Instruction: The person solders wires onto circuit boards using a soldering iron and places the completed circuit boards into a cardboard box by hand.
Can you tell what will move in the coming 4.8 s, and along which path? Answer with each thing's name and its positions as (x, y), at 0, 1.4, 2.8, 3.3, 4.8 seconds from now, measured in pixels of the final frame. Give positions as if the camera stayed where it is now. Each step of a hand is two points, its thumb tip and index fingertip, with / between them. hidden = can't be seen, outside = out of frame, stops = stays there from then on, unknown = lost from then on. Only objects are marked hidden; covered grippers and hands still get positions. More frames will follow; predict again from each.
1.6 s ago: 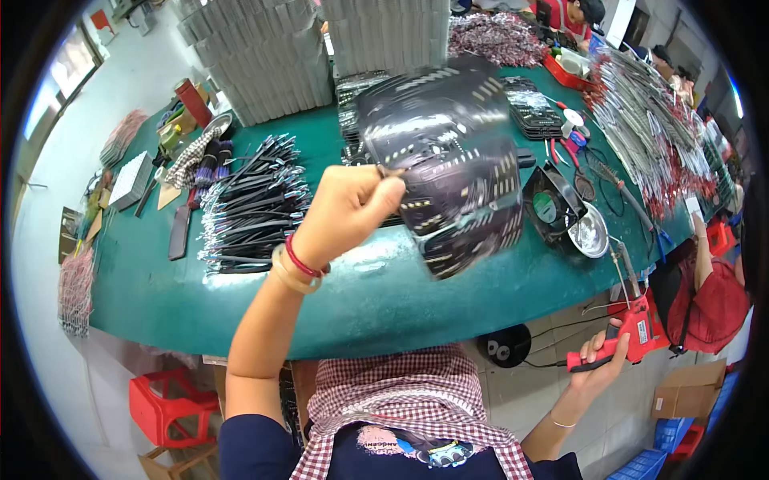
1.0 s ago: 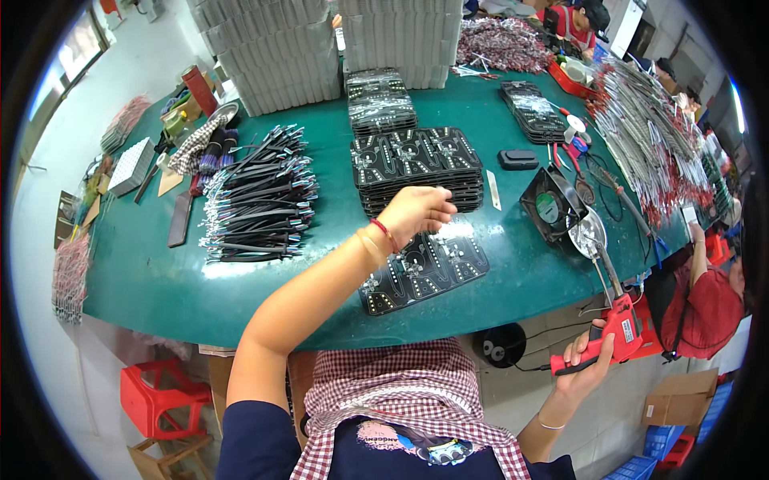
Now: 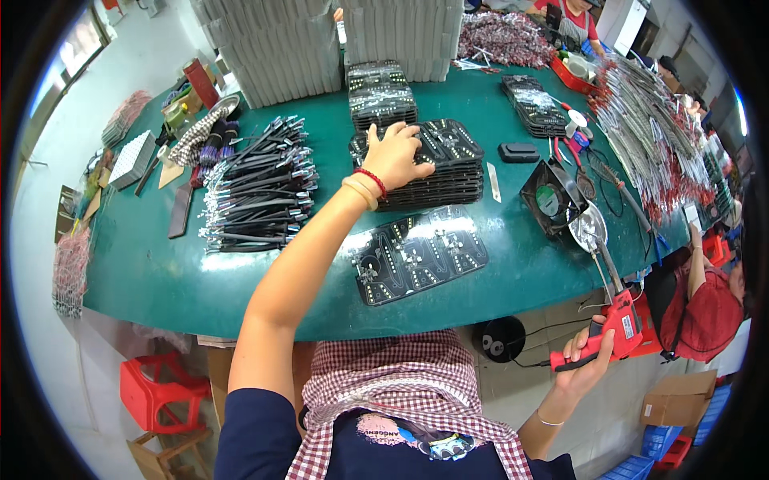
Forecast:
red soldering gun: (621, 311) (588, 279) (451, 291) (457, 281) (449, 286)
black circuit board panel: (418, 144) (431, 298) stops
black sleeved cable: hidden (265, 237) (311, 293) stops
left hand: (427, 172)/(416, 148) (284, 230)/(287, 222) (345, 279)/(360, 264) (345, 279)/(359, 265) (350, 277)/(356, 270)
right hand: (615, 332)/(600, 317) (590, 302)/(568, 289) (452, 319)/(455, 320) (455, 310)/(455, 303) (450, 313)/(451, 316)

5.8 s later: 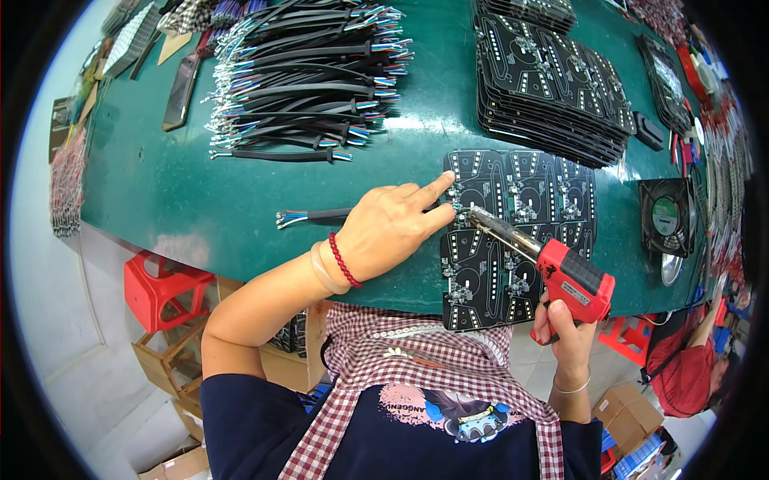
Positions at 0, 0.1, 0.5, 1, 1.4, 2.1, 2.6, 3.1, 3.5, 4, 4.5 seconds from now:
red soldering gun: (555, 262) (555, 262) (560, 254) (595, 263) (609, 268) (619, 272) (588, 256) (584, 260) stops
black sleeved cable: (281, 156) (281, 156) (281, 156) (281, 156) (279, 162) (424, 204) stops
left hand: (433, 222)/(436, 214) (434, 222)/(437, 214) (429, 226)/(435, 216) (426, 219)/(442, 211) (325, 158)/(322, 151) (478, 209)/(507, 199) (475, 218)/(503, 202) stops
right hand: (551, 302)/(544, 294) (550, 302)/(544, 296) (562, 290)/(550, 284) (597, 300)/(576, 284) (608, 305)/(589, 288) (613, 308)/(598, 293) (585, 291)/(575, 283) (579, 296)/(572, 288) (582, 300)/(573, 289) (576, 300)/(565, 302) (580, 303)/(572, 291)

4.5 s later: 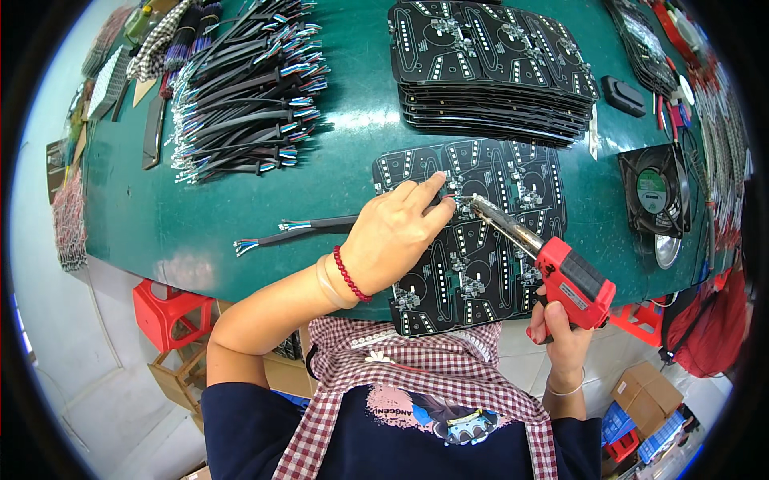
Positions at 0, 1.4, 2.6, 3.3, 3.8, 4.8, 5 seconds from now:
red soldering gun: (555, 259) (567, 244) (607, 240) (636, 274) (608, 267) (587, 275) (574, 277)
black circuit board panel: (473, 178) (473, 178) (442, 198) (447, 190) stops
black circuit board panel: (477, 271) (477, 271) (445, 292) stops
black sleeved cable: (365, 217) (364, 220) (344, 222) stops
black sleeved cable: hidden hidden hidden (246, 149) (360, 192) (400, 210) (399, 213)
left hand: (421, 222)/(448, 201) (428, 226)/(447, 203) (386, 231)/(383, 192) (287, 134)/(289, 122) (448, 210)/(479, 202) (453, 223)/(484, 215) (450, 224)/(483, 215)
right hand: (550, 301)/(544, 288) (569, 282)/(558, 276) (606, 280)/(581, 263) (630, 310)/(612, 287) (602, 307)/(587, 285) (581, 314)/(567, 296) (565, 316)/(555, 302)

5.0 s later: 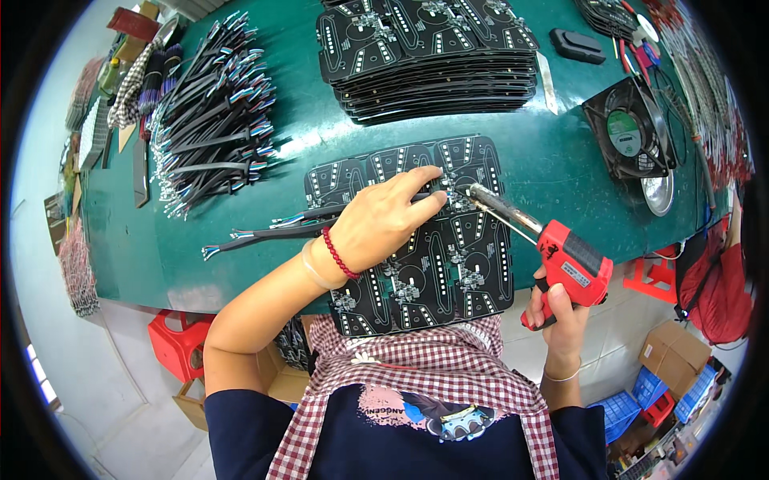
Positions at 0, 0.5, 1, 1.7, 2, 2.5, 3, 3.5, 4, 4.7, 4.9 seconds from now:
left hand: (413, 209)/(442, 195) (415, 211)/(442, 196) (419, 208)/(441, 196) (429, 206)/(440, 195) (430, 206)/(441, 196) (418, 212)/(442, 197) stops
right hand: (553, 285)/(541, 273) (542, 288)/(535, 281) (545, 294)/(539, 278) (543, 293)/(537, 278) (543, 293)/(537, 279) (549, 290)/(541, 277) (554, 287)/(545, 273) (543, 297)/(546, 274) (540, 295)/(542, 288) (562, 277)/(553, 270) (561, 280)/(555, 277)

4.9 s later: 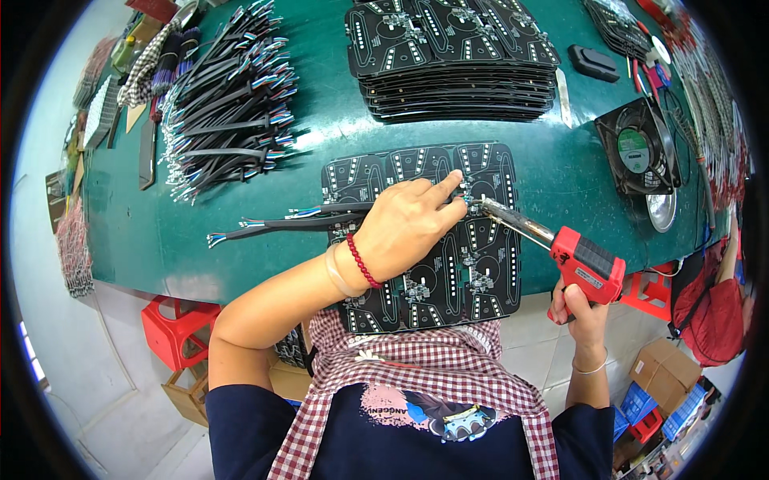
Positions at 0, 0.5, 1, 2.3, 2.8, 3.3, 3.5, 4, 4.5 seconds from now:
red soldering gun: (568, 248) (572, 241) (616, 249) (508, 298) (484, 302) stops
black sleeved cable: hidden hidden hidden (287, 278) (292, 274) (294, 269) (294, 264) (296, 265) (297, 270)
left hand: (436, 216)/(454, 203) (439, 215)/(457, 202) (449, 217)/(458, 204) (333, 281)/(352, 271) (346, 279)/(357, 271) (347, 277)/(359, 269) (347, 273)/(360, 266) (349, 275)/(362, 267) (356, 274)/(366, 263)
right hand: (567, 285)/(560, 283) (574, 274)/(565, 277) (615, 286)/(593, 267) (508, 341)/(493, 316) (475, 341)/(471, 322) (469, 341)/(470, 334) (476, 342)/(473, 325) (478, 341)/(478, 323) (474, 338)/(476, 334)

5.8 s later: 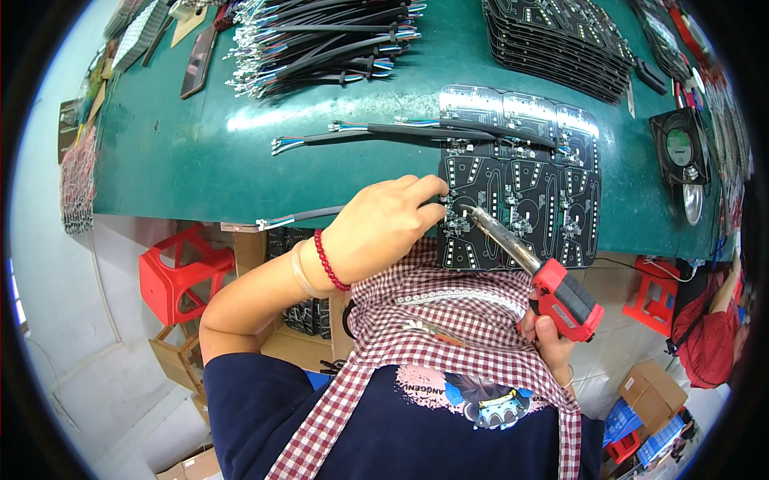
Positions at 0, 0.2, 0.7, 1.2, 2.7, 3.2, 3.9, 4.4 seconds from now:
red soldering gun: (552, 280) (546, 279) (540, 279) (552, 279) (549, 275) (576, 269) (617, 266) (630, 265)
black sleeved cable: hidden hidden hidden hidden hidden hidden (312, 62) (348, 20)
left hand: (416, 223)/(435, 213) (414, 222)/(435, 213) (415, 221)/(439, 212) (419, 225)/(431, 215) (414, 225)/(435, 216) (412, 225)/(433, 216) (364, 68)/(362, 41) (392, 23)/(399, 7)
right hand: (535, 319)/(533, 303) (530, 320)/(527, 310) (524, 319)/(524, 310) (542, 319)/(537, 297) (542, 312)/(534, 306) (565, 312)/(553, 288) (609, 302)/(593, 276) (622, 298)/(605, 275)

